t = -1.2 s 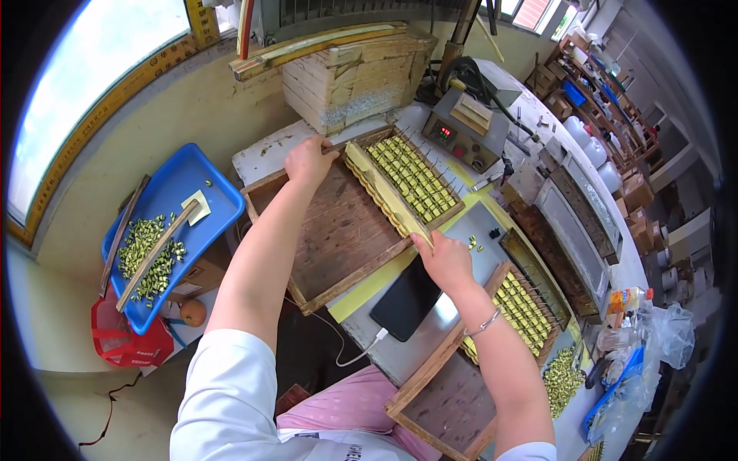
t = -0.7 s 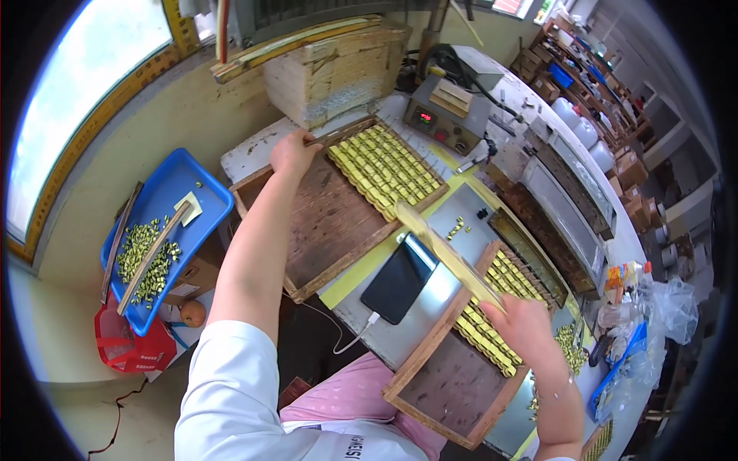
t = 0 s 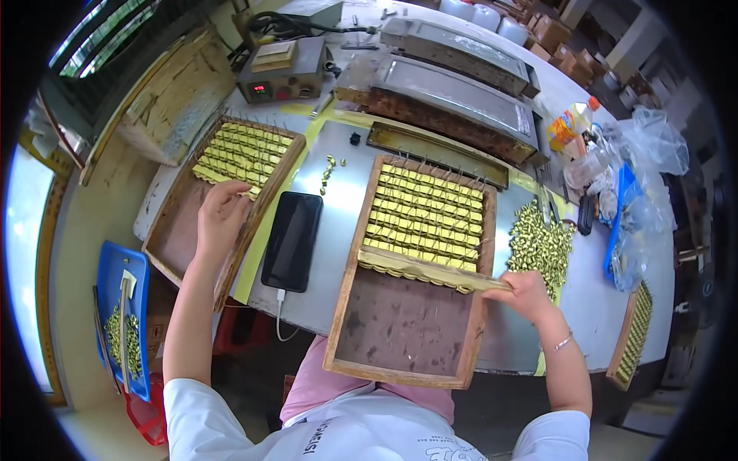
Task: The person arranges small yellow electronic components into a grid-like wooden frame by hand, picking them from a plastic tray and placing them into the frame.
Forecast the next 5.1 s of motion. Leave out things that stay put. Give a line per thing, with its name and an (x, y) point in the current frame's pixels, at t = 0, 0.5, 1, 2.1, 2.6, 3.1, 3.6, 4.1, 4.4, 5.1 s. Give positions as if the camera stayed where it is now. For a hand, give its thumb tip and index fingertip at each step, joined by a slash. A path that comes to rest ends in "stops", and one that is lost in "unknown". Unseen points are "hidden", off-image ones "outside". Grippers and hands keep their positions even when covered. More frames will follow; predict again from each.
wooden strip holding yellow components: (429, 272) (439, 289) (448, 315) (455, 317) (454, 316) (458, 315) (459, 315) (450, 314) (442, 313) (438, 313)
left hand: (243, 200)/(242, 189) (319, 245)/(321, 230) (418, 297)/(421, 286) (412, 287)/(409, 274) (414, 295)/(409, 288) (421, 298)/(407, 293) (419, 296)/(413, 289) (416, 284)/(417, 279) (393, 293)/(392, 281) (384, 285)/(391, 272)
right hand: (484, 297)/(506, 292) (494, 310)/(518, 304) (492, 313)/(492, 296) (504, 333)/(510, 309) (501, 326)/(506, 316) (503, 328)/(509, 315) (502, 328)/(510, 309) (488, 311)/(491, 303) (495, 307)/(508, 294) (485, 327)/(499, 313)

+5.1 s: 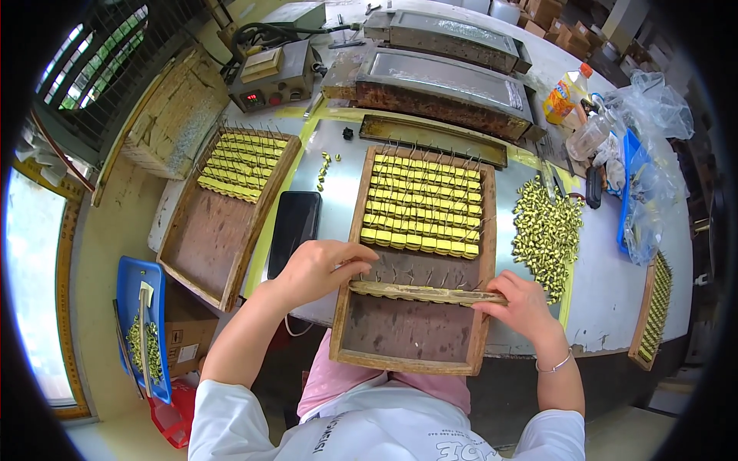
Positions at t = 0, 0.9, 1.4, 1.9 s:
wooden strip holding yellow components: (424, 294) (424, 280) (406, 266) (404, 262)
left hand: (362, 265)/(369, 253) (356, 273)/(360, 269) (409, 289)/(403, 261) (429, 299)/(422, 263)
right hand: (478, 307)/(493, 291) (481, 295)/(493, 291) (476, 289)/(492, 284) (472, 287)/(489, 282)

